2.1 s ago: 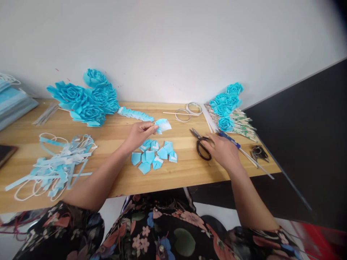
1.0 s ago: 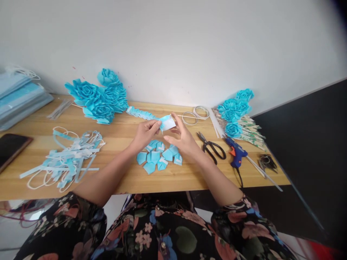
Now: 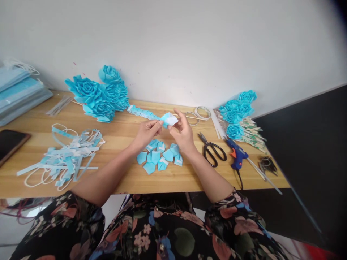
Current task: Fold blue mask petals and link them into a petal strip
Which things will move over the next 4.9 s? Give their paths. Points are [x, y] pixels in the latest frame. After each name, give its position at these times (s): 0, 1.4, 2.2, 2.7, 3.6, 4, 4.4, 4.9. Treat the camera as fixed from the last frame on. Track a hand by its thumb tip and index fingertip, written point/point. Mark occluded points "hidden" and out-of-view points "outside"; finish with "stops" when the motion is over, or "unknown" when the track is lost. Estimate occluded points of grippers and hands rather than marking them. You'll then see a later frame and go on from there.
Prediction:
blue and white mask petal piece: [169, 120] [169, 129] [170, 128] [170, 127] [168, 128] [167, 126] [167, 122] [169, 121]
left hand: [165, 122]/[159, 133] [169, 132]/[165, 133] [168, 130]/[163, 131] [168, 129]/[164, 131] [167, 124]/[166, 127] [165, 123]/[162, 128] stops
right hand: [167, 126]/[174, 108] [173, 128]/[171, 121] [181, 121]/[179, 117] [176, 126]/[178, 116] [176, 125]/[176, 125] [177, 125]/[177, 121] [169, 128]/[170, 127] [170, 127]/[171, 127]

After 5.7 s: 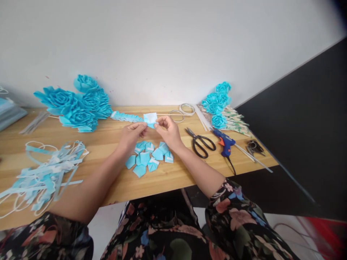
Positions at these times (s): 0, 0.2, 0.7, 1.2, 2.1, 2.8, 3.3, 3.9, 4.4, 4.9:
blue and white mask petal piece: [151, 120] [150, 120] [147, 128] [146, 129] [146, 133] stops
black-handled scissors: [199, 142] [199, 142] [199, 142] [199, 142] [196, 141] [174, 148] [180, 149] [217, 144] [201, 150] [201, 148]
thin white tape ring: [176, 116] [176, 116] [176, 118] [161, 130] [155, 119] [160, 121] [162, 123] [171, 126] [179, 134] [179, 134]
left hand: [148, 124]/[147, 130] [149, 124]/[146, 131] [139, 122]/[140, 125] [155, 130]/[158, 128] [148, 121]/[150, 129] [152, 126]/[155, 134] [155, 130]/[155, 136] [169, 134]/[169, 136] [136, 115]/[137, 118] [131, 123]/[135, 126]
right hand: [154, 125]/[157, 122] [158, 122]/[158, 116] [179, 122]/[178, 123] [168, 125]/[168, 127] [192, 144]/[184, 132] [174, 148]/[160, 147] [175, 144]/[163, 147] [220, 137]/[209, 141] [208, 143]/[205, 140] [160, 128]/[156, 123]

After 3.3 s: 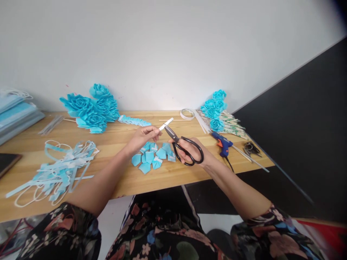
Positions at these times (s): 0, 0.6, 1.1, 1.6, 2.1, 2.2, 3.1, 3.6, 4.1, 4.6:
blue and white mask petal piece: [153, 132] [153, 132] [153, 132] [153, 132] [149, 128] [149, 126] [144, 121] stops
black-handled scissors: [182, 145] [214, 143] [201, 150] stops
thin white tape ring: [166, 124] [174, 128] [181, 136] stops
left hand: [161, 130]/[159, 136] [172, 135]/[171, 137] [142, 118]/[143, 121] [137, 125]/[140, 129] [142, 123]/[144, 124] [141, 120]/[147, 123] [145, 125]/[145, 128] [148, 127]/[147, 128] [148, 126]/[146, 130] [149, 127]/[145, 133]
right hand: [178, 141]/[167, 145] [218, 137]/[208, 141] [207, 144]/[205, 141] [163, 130]/[159, 126] [153, 126]/[149, 118] [155, 124]/[152, 116] [152, 133]/[147, 129] [153, 130]/[151, 130] [155, 128]/[154, 128] [154, 127]/[154, 123]

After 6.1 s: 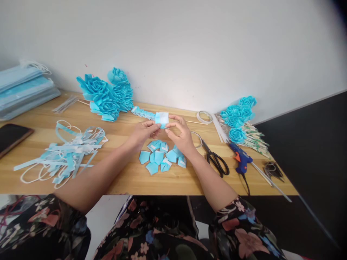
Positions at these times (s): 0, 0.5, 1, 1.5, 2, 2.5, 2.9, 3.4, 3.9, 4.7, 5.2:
blue and white mask petal piece: [162, 120] [164, 121] [163, 122] [167, 132] [166, 130] stops
left hand: [164, 125]/[159, 130] [166, 127]/[160, 132] [166, 128]/[160, 131] [166, 137]/[162, 139] [168, 133]/[162, 134] [168, 131]/[163, 132] [167, 131]/[163, 131] [168, 131]/[162, 132] [167, 130]/[161, 133] [165, 126]/[160, 130] [164, 125]/[159, 129]
right hand: [167, 130]/[166, 129] [166, 128]/[170, 113] [164, 132]/[165, 117] [169, 129]/[168, 126] [170, 130]/[168, 129] [171, 127]/[167, 129] [169, 129]/[168, 130] [168, 130]/[167, 130] [167, 132]/[166, 128] [166, 134]/[165, 126] [165, 131]/[167, 125]

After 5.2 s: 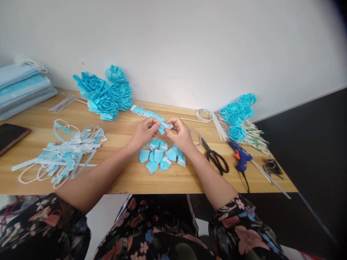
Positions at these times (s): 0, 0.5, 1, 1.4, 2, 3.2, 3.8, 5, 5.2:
right hand: [165, 130]/[166, 124] [167, 129]/[165, 127] [165, 129]/[165, 123] [166, 127]/[170, 117] [168, 127]/[166, 127] [171, 124]/[173, 115] [164, 130]/[165, 117] stops

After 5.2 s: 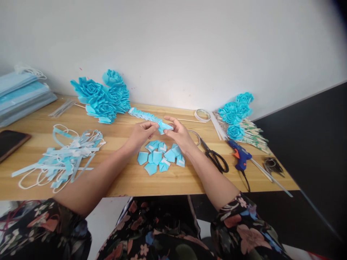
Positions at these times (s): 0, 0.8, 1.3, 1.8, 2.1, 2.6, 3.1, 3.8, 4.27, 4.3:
blue and white mask petal piece: [164, 128] [164, 128] [163, 128] [164, 128] [164, 129] [160, 128] [159, 125] stops
left hand: [160, 126]/[157, 132] [160, 126]/[157, 132] [163, 129]/[156, 132] [163, 128]/[159, 131] [163, 132]/[160, 133] [160, 130]/[158, 132] [159, 125]/[153, 130] [158, 123]/[153, 125] stops
right hand: [164, 131]/[163, 118] [164, 131]/[163, 119] [163, 132]/[161, 121] [163, 132]/[162, 119] [163, 134]/[161, 119] [162, 133]/[161, 118] [170, 123]/[167, 118] [170, 124]/[168, 125] [161, 130]/[161, 132] [161, 130]/[161, 132]

